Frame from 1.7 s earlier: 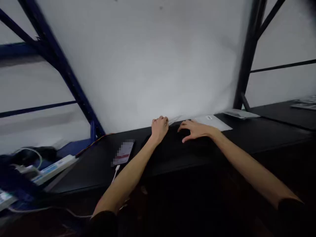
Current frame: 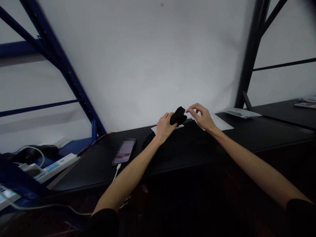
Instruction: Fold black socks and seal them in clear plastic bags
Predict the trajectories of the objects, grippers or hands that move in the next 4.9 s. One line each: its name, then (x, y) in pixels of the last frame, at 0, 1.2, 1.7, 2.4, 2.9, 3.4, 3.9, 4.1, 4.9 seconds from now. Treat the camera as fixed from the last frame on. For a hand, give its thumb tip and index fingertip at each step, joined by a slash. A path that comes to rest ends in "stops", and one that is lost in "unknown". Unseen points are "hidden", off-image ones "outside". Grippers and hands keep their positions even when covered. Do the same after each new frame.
black socks: (179, 117) (189, 118) (188, 118) (185, 122) (186, 123) (187, 122) (184, 120) (182, 121) (179, 124)
clear plastic bag: (170, 125) (170, 125) (172, 125) (170, 122) (172, 122) (171, 119) (171, 115) (172, 115) (179, 125)
left hand: (176, 121)/(176, 115) (177, 121)/(182, 114) (166, 130)/(169, 129) (171, 119)/(174, 117) (177, 121)/(179, 120) (181, 121)/(183, 116) (184, 123)/(188, 118) (186, 123)/(189, 119) (168, 113)/(172, 115)
right hand: (190, 110)/(186, 112) (188, 115)/(187, 117) (188, 116)/(187, 117) (185, 121)/(185, 121) (184, 121)/(184, 122) (185, 118)/(183, 118) (184, 122)/(181, 119) (184, 123)/(182, 121) (182, 121)/(179, 120)

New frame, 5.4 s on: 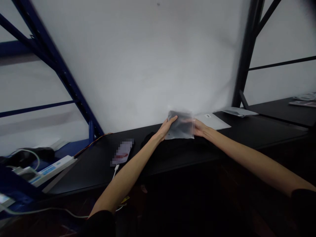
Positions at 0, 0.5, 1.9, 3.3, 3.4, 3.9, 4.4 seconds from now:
black socks: (179, 124) (179, 124) (175, 128) (173, 135) (173, 135) (170, 132) (158, 128)
clear plastic bag: (180, 124) (180, 125) (176, 129) (174, 136) (173, 136) (171, 133) (158, 129)
left hand: (177, 116)/(179, 117) (179, 118)/(180, 120) (172, 116)/(166, 115) (176, 117)/(177, 119) (176, 116)/(177, 119) (166, 110)/(167, 113) (149, 107)/(150, 110)
right hand: (181, 121)/(180, 121) (179, 122)/(179, 120) (180, 122)/(183, 123) (177, 117)/(177, 120) (177, 117)/(178, 119) (175, 120)/(178, 123) (173, 129)/(177, 130)

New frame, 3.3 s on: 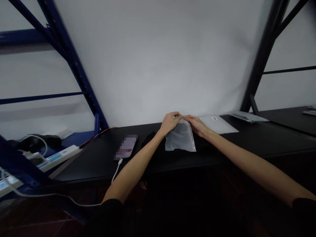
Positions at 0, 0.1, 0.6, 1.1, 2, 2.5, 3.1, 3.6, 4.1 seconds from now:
black socks: (179, 134) (179, 134) (177, 131) (166, 125) (178, 119) (182, 119) stops
clear plastic bag: (180, 135) (180, 135) (178, 133) (167, 127) (178, 119) (183, 119) stops
black socks: hidden hidden hidden hidden hidden (175, 130) (178, 127) (183, 127) (183, 128)
left hand: (183, 116)/(183, 118) (183, 115)/(183, 118) (173, 108)/(173, 111) (156, 104)/(157, 107) (161, 111)/(163, 110) (170, 127)/(168, 125) (170, 130)/(166, 125) (172, 130)/(171, 125) (170, 130)/(171, 125)
right hand: (183, 116)/(183, 119) (184, 116)/(184, 118) (182, 119)/(184, 122) (180, 128)/(183, 130) (183, 121)/(185, 121) (179, 123)/(177, 123) (190, 126)/(187, 123) (196, 124)/(194, 122) (197, 124)/(191, 123)

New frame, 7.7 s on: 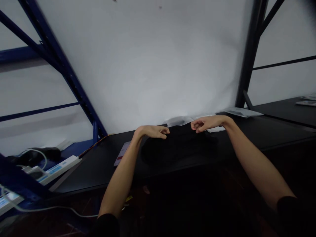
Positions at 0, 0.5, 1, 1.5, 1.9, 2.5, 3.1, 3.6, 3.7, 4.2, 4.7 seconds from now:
black socks: (180, 132) (177, 133) (175, 134) (172, 136) (176, 132) (176, 131) (174, 131) (188, 130) (188, 130) (180, 131) (179, 133)
left hand: (165, 141)/(168, 138) (155, 136)/(154, 135) (149, 141)/(150, 138) (150, 142)/(151, 138) (157, 133)/(157, 131) (153, 136)/(159, 133) (157, 124)/(163, 124) (180, 130)/(185, 127) (183, 133)/(188, 128) (168, 123)/(170, 122) (177, 133)/(168, 137)
right hand: (197, 134)/(196, 132) (203, 128)/(197, 126) (198, 130)/(195, 128) (172, 136)/(168, 135) (158, 144)/(157, 140) (161, 137)/(162, 136) (174, 138)/(170, 140) (186, 127)/(187, 131) (187, 128)/(189, 131) (184, 135)/(184, 135) (185, 137)/(186, 136)

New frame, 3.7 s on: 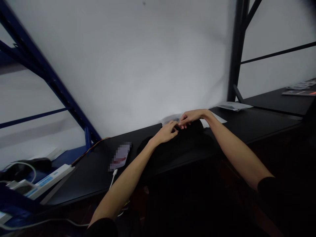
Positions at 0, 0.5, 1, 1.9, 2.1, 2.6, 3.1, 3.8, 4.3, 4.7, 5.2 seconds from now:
black socks: (182, 128) (174, 130) (173, 132) (173, 126) (177, 125) (185, 127) (186, 129) (185, 128) (183, 130) stops
clear plastic bag: (206, 121) (206, 121) (206, 121) (206, 121) (206, 121) (206, 121) (206, 121) (203, 119) (197, 116) (173, 118) (170, 120)
left hand: (177, 131)/(181, 127) (162, 123)/(164, 122) (171, 133)/(163, 136) (171, 120)/(168, 124) (175, 119)/(173, 122) (183, 130)/(184, 127) (184, 132)/(186, 130) (184, 132)/(187, 130) (178, 125)/(182, 124) (166, 118)/(168, 115) (167, 120)/(169, 119)
right hand: (180, 126)/(183, 129) (178, 133)/(178, 133) (180, 135)/(180, 134) (176, 132)/(177, 133) (180, 126)/(181, 127) (178, 121)/(186, 125) (181, 130)/(187, 127) (200, 119)/(200, 117) (193, 106)/(193, 106) (176, 112)/(175, 112) (170, 118)/(170, 118)

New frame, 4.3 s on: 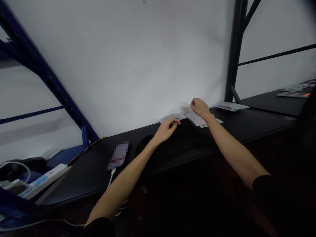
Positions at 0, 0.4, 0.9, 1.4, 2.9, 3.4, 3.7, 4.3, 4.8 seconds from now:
black socks: (184, 128) (184, 128) (184, 128) (184, 128) (168, 119) (164, 117) (167, 120) (179, 112) (170, 122)
clear plastic bag: (196, 115) (172, 117) (169, 119) (163, 120) (156, 129) (156, 129) (156, 129) (161, 124) (158, 122)
left hand: (177, 124)/(180, 124) (164, 117)/(167, 114) (166, 120)/(168, 118) (158, 118)/(161, 115) (170, 123)/(168, 121) (163, 122)/(164, 116) (166, 125)/(171, 118) (169, 127)/(165, 118) (157, 124)/(159, 125)
right hand: (192, 105)/(191, 105) (175, 112)/(174, 112) (169, 117)/(169, 117) (169, 129)/(167, 125) (171, 119)/(167, 115) (168, 110)/(164, 121) (169, 111)/(166, 116) (176, 108)/(175, 109) (169, 119)/(169, 120)

